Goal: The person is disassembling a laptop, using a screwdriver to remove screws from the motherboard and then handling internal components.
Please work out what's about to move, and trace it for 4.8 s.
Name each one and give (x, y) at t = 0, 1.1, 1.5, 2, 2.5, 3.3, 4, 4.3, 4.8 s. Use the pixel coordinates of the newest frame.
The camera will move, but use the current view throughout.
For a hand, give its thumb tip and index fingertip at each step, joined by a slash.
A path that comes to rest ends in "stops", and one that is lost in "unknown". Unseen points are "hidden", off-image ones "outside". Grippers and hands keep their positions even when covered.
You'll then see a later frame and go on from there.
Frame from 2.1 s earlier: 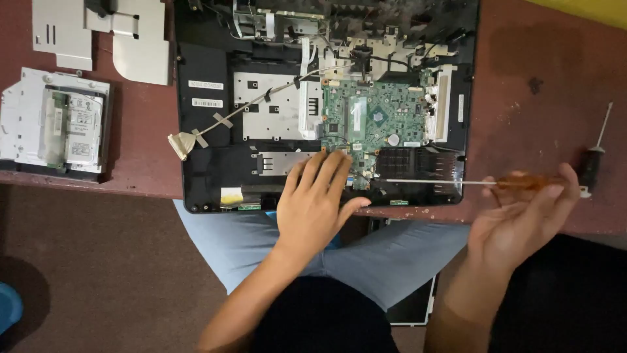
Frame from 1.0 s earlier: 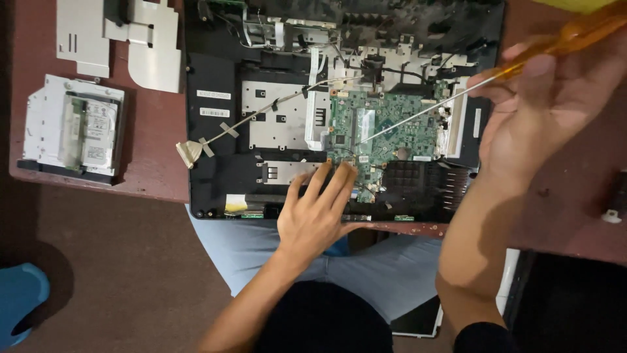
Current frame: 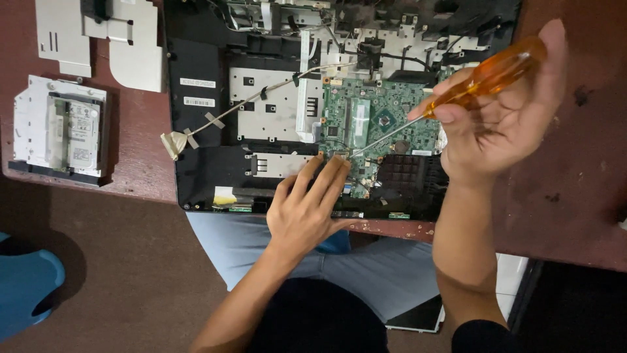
orange-handled screwdriver: (446, 102) (438, 104) (418, 130) (401, 151) (380, 140) (390, 141) (385, 157) (394, 158) (392, 150)
right hand: (445, 106)/(551, 46) (435, 108)/(536, 50) (414, 140)/(501, 100) (388, 163)/(471, 129) (352, 144)/(420, 113) (379, 150)/(449, 121) (386, 173)/(427, 142) (374, 175)/(390, 141) (395, 161)/(442, 125)

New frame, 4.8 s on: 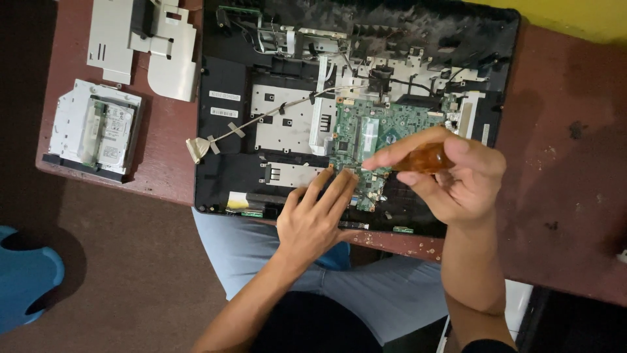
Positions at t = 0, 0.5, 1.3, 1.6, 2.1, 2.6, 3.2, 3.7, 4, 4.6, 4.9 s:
orange-handled screwdriver: (404, 162) (407, 168) (402, 173) (400, 163) (395, 171) (391, 182) (369, 179) (388, 177) (389, 169) (385, 178) (374, 183)
left hand: (377, 232)/(353, 175) (376, 229)/(353, 176) (378, 232)/(354, 175) (371, 230)/(353, 176) (372, 231)/(354, 174) (376, 230)/(350, 177) (374, 235)/(353, 180) (370, 246)/(352, 183) (366, 240)/(351, 181) (360, 238)/(346, 180) (362, 238)/(346, 179)
right hand: (405, 174)/(450, 139) (402, 191)/(452, 152) (383, 188)/(429, 168) (405, 174)/(445, 150) (371, 187)/(425, 159) (398, 200)/(411, 177) (367, 184)/(344, 173) (381, 192)/(390, 161) (379, 185)/(384, 146) (402, 193)/(400, 141) (370, 187)/(370, 169)

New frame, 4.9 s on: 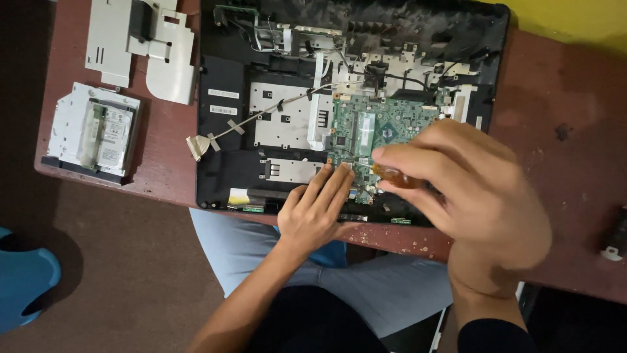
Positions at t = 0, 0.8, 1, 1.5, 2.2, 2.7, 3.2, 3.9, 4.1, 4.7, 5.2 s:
orange-handled screwdriver: (385, 172) (387, 177) (390, 163) (385, 185) (385, 164) (387, 164) (387, 156) (409, 158) (405, 162) (381, 175) (388, 174)
right hand: (379, 175)/(381, 157) (387, 183)/(377, 164) (370, 181)/(390, 147) (392, 189)/(370, 168) (366, 178)/(390, 150) (382, 185)/(392, 144) (374, 178)/(394, 120) (392, 175)/(409, 130) (408, 173)/(397, 137) (372, 181)/(386, 171) (394, 192)/(384, 156)

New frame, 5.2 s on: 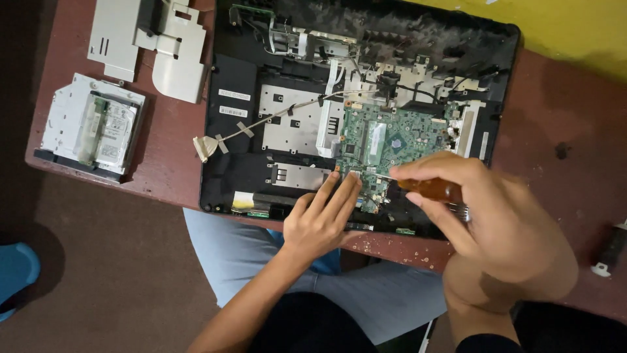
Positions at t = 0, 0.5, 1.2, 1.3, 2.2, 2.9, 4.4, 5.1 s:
right hand: (414, 203)/(407, 167) (393, 190)/(400, 162) (412, 200)/(417, 162) (404, 208)/(412, 169) (417, 216)/(406, 174) (384, 177)/(413, 173) (405, 200)/(407, 159) (425, 206)/(425, 158)

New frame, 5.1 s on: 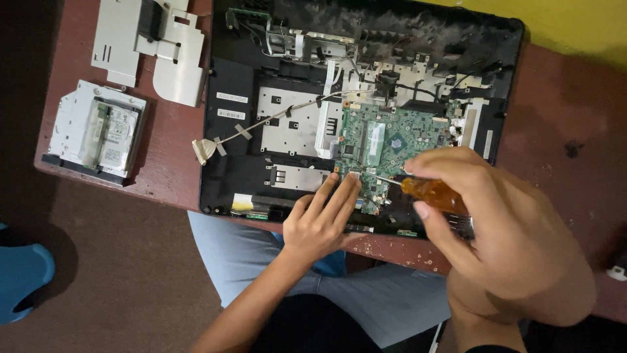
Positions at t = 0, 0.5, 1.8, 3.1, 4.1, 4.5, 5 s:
orange-handled screwdriver: (412, 187) (413, 190) (541, 222) (509, 197) stops
left hand: (373, 238)/(359, 181) (375, 237)/(360, 182) (381, 246)/(364, 189) (339, 160)/(352, 165) (346, 159)/(354, 173) (345, 156)/(357, 171) (348, 158)/(353, 176)
right hand: (420, 210)/(418, 160) (408, 217)/(413, 172) (532, 241)/(548, 258) (433, 197)/(432, 198) (393, 181)/(383, 177) (382, 192)/(370, 191) (387, 193)/(369, 186)

